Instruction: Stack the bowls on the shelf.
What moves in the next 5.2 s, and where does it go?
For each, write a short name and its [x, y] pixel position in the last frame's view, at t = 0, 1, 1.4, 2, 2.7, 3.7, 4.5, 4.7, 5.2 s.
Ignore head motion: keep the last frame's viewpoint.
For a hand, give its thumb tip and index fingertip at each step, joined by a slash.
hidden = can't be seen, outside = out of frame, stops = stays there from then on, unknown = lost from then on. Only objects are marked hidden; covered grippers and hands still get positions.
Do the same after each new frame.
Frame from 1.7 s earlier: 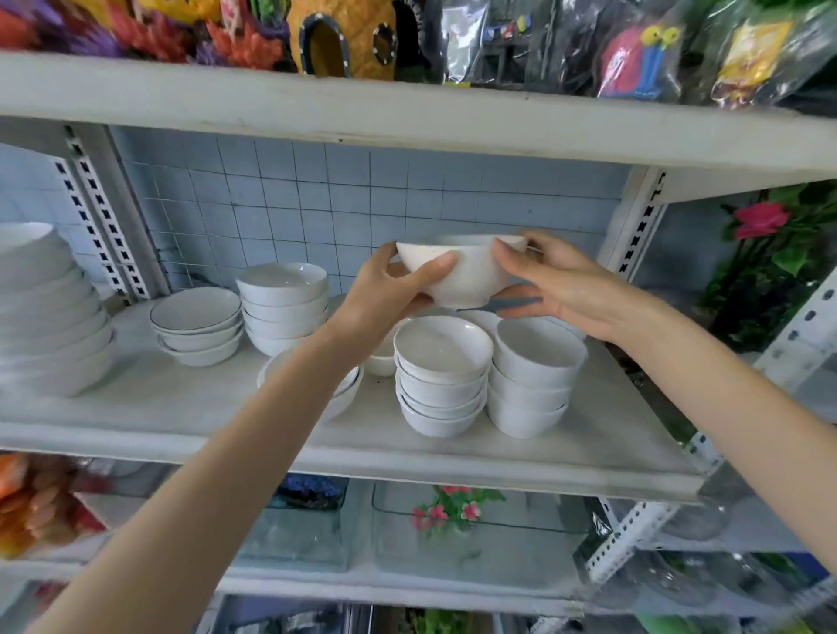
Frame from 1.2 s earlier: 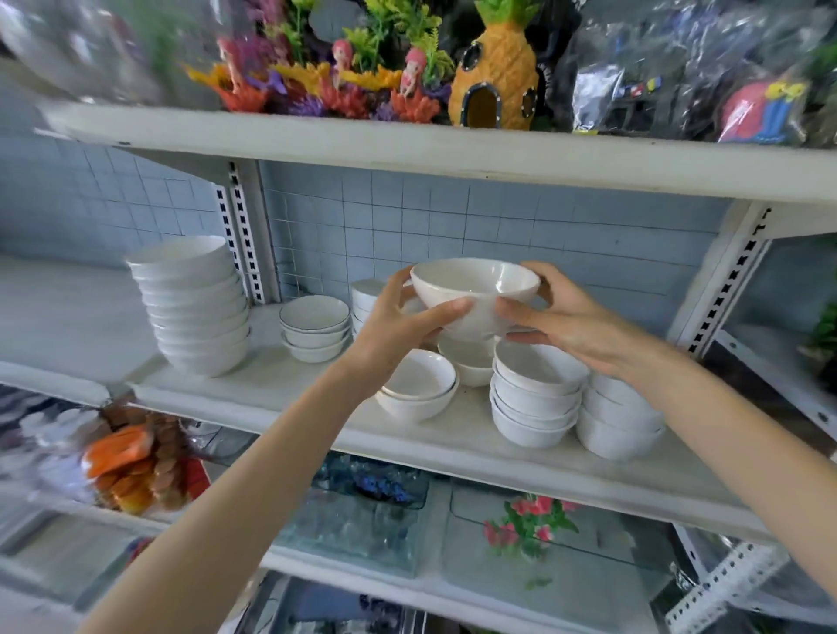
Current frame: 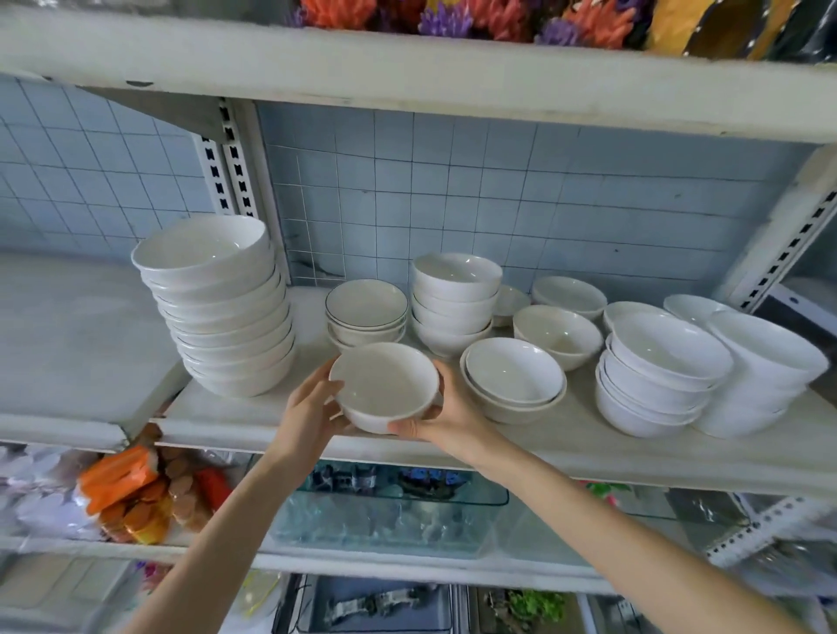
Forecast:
small dark-rimmed bowl: [366, 306] [366, 306] [366, 306] [366, 306] [367, 304] [362, 285] [423, 311] [466, 331] [629, 453]
left hand: [341, 385]/[353, 357] [376, 312]/[365, 277] [389, 309]/[339, 274] [343, 316]/[329, 314] [382, 331]/[345, 298] [392, 288]/[331, 253] [439, 317]/[405, 292] [464, 344]/[437, 302] [620, 486]/[580, 403]
right hand: [390, 430]/[414, 363] [487, 330]/[480, 302] [469, 293]/[507, 267] [458, 297]/[489, 262] [394, 332]/[390, 336] [391, 295]/[386, 302] [430, 345]/[458, 288] [474, 363]/[514, 292] [652, 510]/[628, 412]

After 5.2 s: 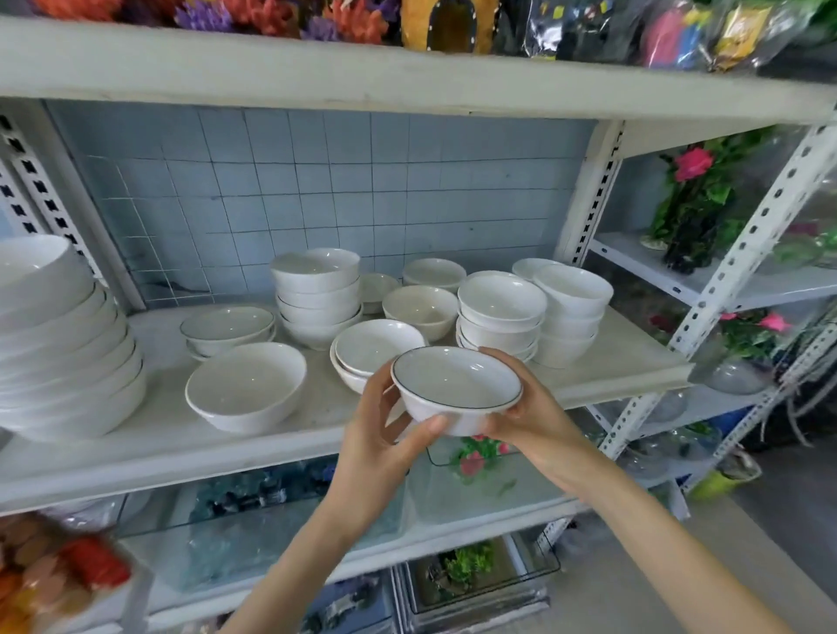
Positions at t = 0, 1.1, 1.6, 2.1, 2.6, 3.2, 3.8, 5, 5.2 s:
small dark-rimmed bowl: [456, 388] [659, 371] [671, 334] [649, 335] [642, 340] stops
left hand: [445, 414]/[417, 357] [624, 370]/[629, 346] [633, 336]/[640, 320] [619, 344]/[626, 332] [655, 375]/[627, 353] [413, 474]/[339, 453] [378, 369]/[342, 348] [206, 333]/[199, 338] [203, 335]/[201, 328]
right hand: [469, 427]/[465, 357] [699, 416]/[659, 345] [705, 361]/[688, 312] [669, 364]/[655, 312] [690, 356]/[678, 322] [560, 436]/[543, 401] [386, 366]/[380, 350] [232, 347]/[252, 327] [235, 342]/[253, 316]

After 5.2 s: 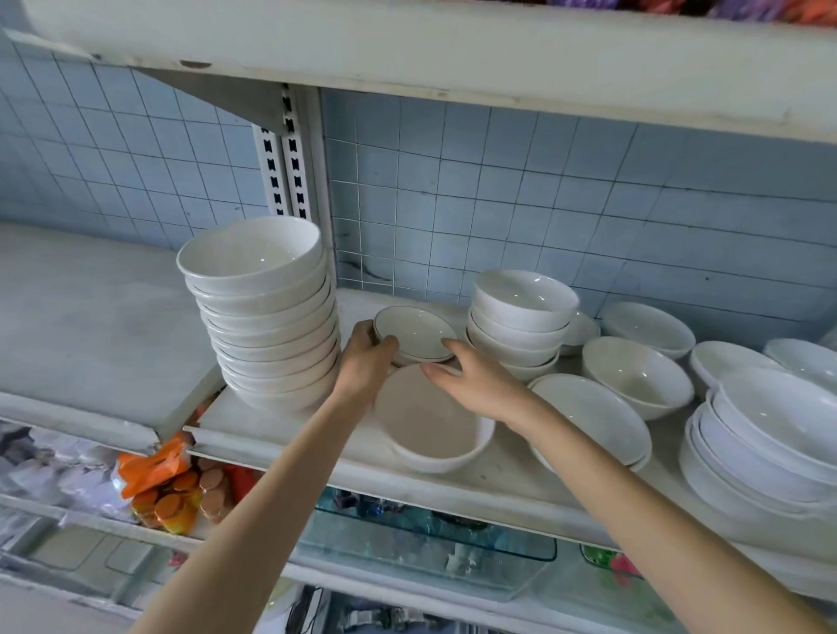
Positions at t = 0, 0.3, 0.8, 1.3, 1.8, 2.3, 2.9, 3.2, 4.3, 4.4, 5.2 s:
small dark-rimmed bowl: [415, 333] [414, 330] [427, 294] [503, 335] [772, 462] outside outside outside outside stops
left hand: [394, 343]/[393, 333] [391, 336]/[391, 323] [399, 314]/[392, 286] [453, 356]/[459, 305] [719, 489]/[712, 394] outside outside outside outside outside [461, 573]/[383, 482]
right hand: [425, 361]/[441, 333] [431, 363]/[438, 335] [452, 334]/[454, 297] [500, 406]/[552, 293] [771, 576]/outside outside outside outside outside outside [734, 606]/[702, 517]

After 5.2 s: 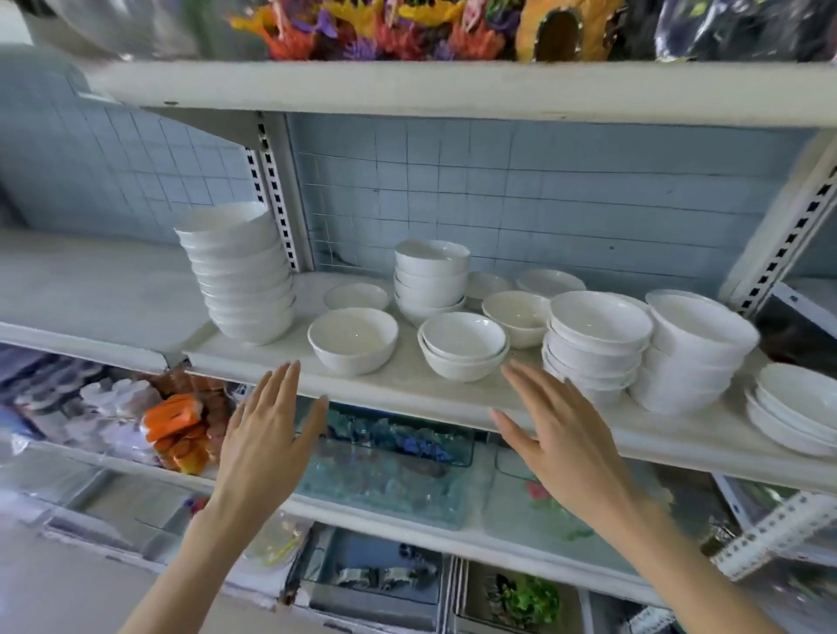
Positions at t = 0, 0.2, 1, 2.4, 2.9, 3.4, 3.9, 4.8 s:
large white bowl: [353, 340] [353, 340] [359, 339] [355, 329] [358, 334] [359, 335] [358, 336] [316, 332]
medium white bowl: [463, 336] [463, 336] [461, 333] [598, 286] [604, 304] stops
left hand: [329, 392]/[294, 353] [326, 373]/[293, 329] [358, 375]/[332, 315] [350, 369]/[345, 307] [359, 370]/[338, 309] [362, 369]/[344, 307] [356, 374]/[338, 311] [322, 367]/[295, 301]
right hand: [494, 406]/[506, 374] [439, 381]/[455, 350] [437, 352]/[465, 363] [594, 302]/[592, 308] [602, 327]/[596, 326] [557, 313]/[573, 294] [420, 336]/[431, 333] [379, 319]/[360, 321]

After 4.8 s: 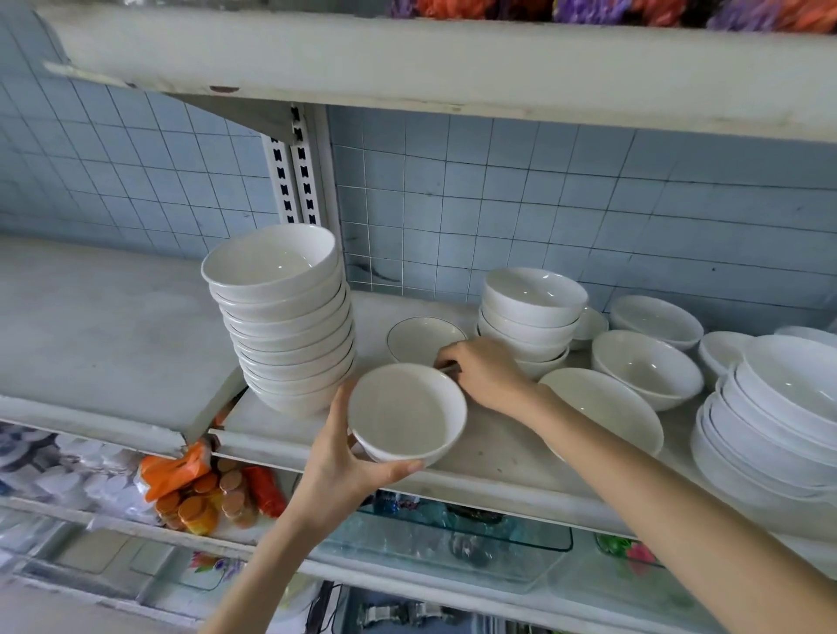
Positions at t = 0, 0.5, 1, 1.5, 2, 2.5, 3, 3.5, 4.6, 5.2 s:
large white bowl: [407, 414] [406, 414] [412, 407] [428, 390] stops
small dark-rimmed bowl: [425, 342] [420, 342] [430, 303] [502, 363] [586, 463] outside outside outside outside outside
left hand: [421, 467]/[374, 370] [418, 468]/[371, 375] [436, 460]/[377, 371] [455, 437]/[390, 377] [578, 469]/[582, 441] outside outside outside outside outside
right hand: [460, 372]/[435, 373] [438, 352]/[431, 352] [446, 310]/[442, 310] [530, 365]/[520, 359] [608, 478]/[603, 456] outside outside outside outside outside

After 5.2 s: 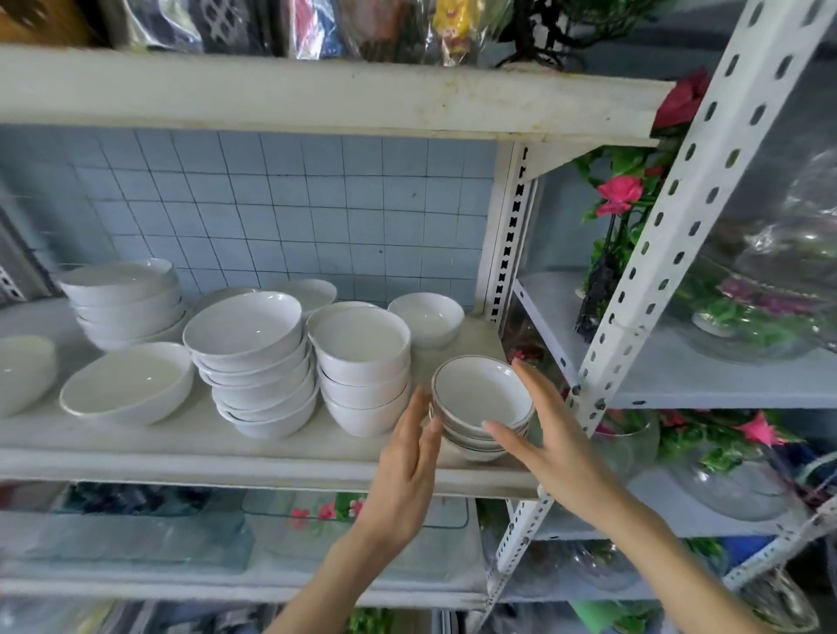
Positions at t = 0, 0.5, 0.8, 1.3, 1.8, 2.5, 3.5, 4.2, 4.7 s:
large cream-white bowl: [128, 383] [128, 383] [128, 383] [128, 383] [130, 379] [125, 375] [124, 377] [85, 387] [85, 387]
small shallow white bowl: [222, 299] [222, 299] [222, 299] [222, 299] [222, 299] [216, 309] [226, 252] [245, 242] [398, 316]
left hand: [440, 413]/[431, 382] [253, 433]/[225, 380] [203, 389]/[145, 322] [103, 392]/[71, 337] [97, 420]/[76, 343] [114, 426]/[84, 341] [104, 418]/[91, 351] [64, 400]/[23, 320] [251, 462]/[281, 389]
right hand: [484, 425]/[509, 356] [399, 399]/[415, 333] [275, 377]/[311, 302] [249, 250]/[274, 237] [214, 278]/[226, 276] [218, 325]/[231, 319] [238, 255]/[234, 249] [264, 252]/[253, 238] [425, 338]/[406, 321]

